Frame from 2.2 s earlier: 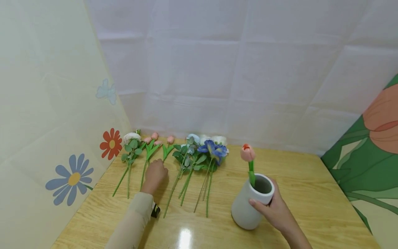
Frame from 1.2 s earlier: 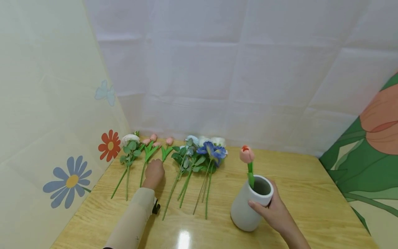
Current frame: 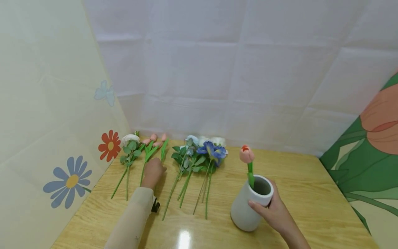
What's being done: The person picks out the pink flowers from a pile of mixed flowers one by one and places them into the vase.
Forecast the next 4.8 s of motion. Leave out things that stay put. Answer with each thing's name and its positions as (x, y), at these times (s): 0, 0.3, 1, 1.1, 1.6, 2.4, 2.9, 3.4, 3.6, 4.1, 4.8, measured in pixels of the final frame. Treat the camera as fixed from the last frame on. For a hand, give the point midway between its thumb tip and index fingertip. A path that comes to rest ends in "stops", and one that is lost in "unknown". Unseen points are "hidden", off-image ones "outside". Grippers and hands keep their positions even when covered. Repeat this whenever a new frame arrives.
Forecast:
pink tulip with green leaves: (163, 157) (162, 155) (167, 152) (168, 151) (173, 149) (183, 148) (192, 150) (200, 151) (205, 152) (213, 152) (231, 151)
left hand: (171, 170) (170, 168) (175, 161) (177, 161) (182, 159) (192, 160) (201, 163) (209, 165) (212, 166) (222, 167) (242, 166)

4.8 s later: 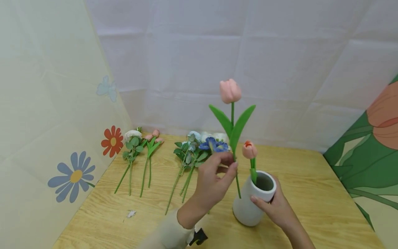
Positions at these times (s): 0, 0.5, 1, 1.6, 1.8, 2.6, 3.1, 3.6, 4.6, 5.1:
pink tulip with green leaves: (233, 147) (240, 147) (247, 150) (257, 159) (260, 163) (263, 167) (262, 168) (261, 177) (264, 187) (264, 187)
left hand: (245, 163) (254, 160) (261, 161) (266, 169) (267, 171) (268, 175) (267, 175) (266, 177) (258, 175) (252, 174)

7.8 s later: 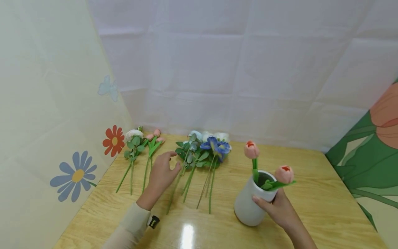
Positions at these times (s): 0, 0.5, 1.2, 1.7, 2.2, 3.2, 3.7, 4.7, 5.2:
left hand: (186, 159) (178, 159) (169, 160) (162, 160) (159, 160) (158, 160) (157, 160) stops

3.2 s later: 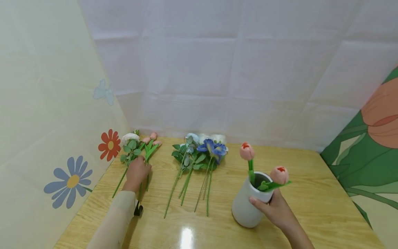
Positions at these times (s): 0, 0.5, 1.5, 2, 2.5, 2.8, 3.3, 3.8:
left hand: (155, 163) (154, 163) (151, 164) (151, 163) (152, 163) (152, 160) (155, 158) (160, 157)

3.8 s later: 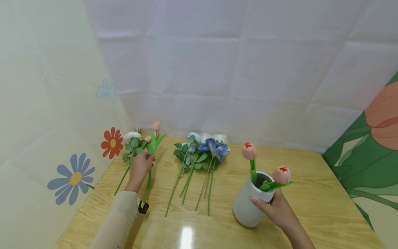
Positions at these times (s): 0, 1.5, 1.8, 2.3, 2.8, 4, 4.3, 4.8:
pink tulip with green leaves: (153, 151) (165, 146) (169, 146) (174, 144) (177, 145) (191, 146) (196, 147) (206, 148)
left hand: (162, 155) (174, 152) (178, 152) (183, 151) (187, 152) (204, 154) (210, 155) (220, 157)

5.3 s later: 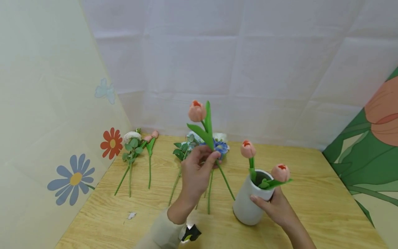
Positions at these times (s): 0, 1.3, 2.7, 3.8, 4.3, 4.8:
pink tulip with green leaves: (211, 145) (220, 136) (237, 150) (247, 162) (253, 168) (255, 172)
left hand: (226, 153) (236, 144) (251, 156) (262, 162) (264, 167) (263, 171)

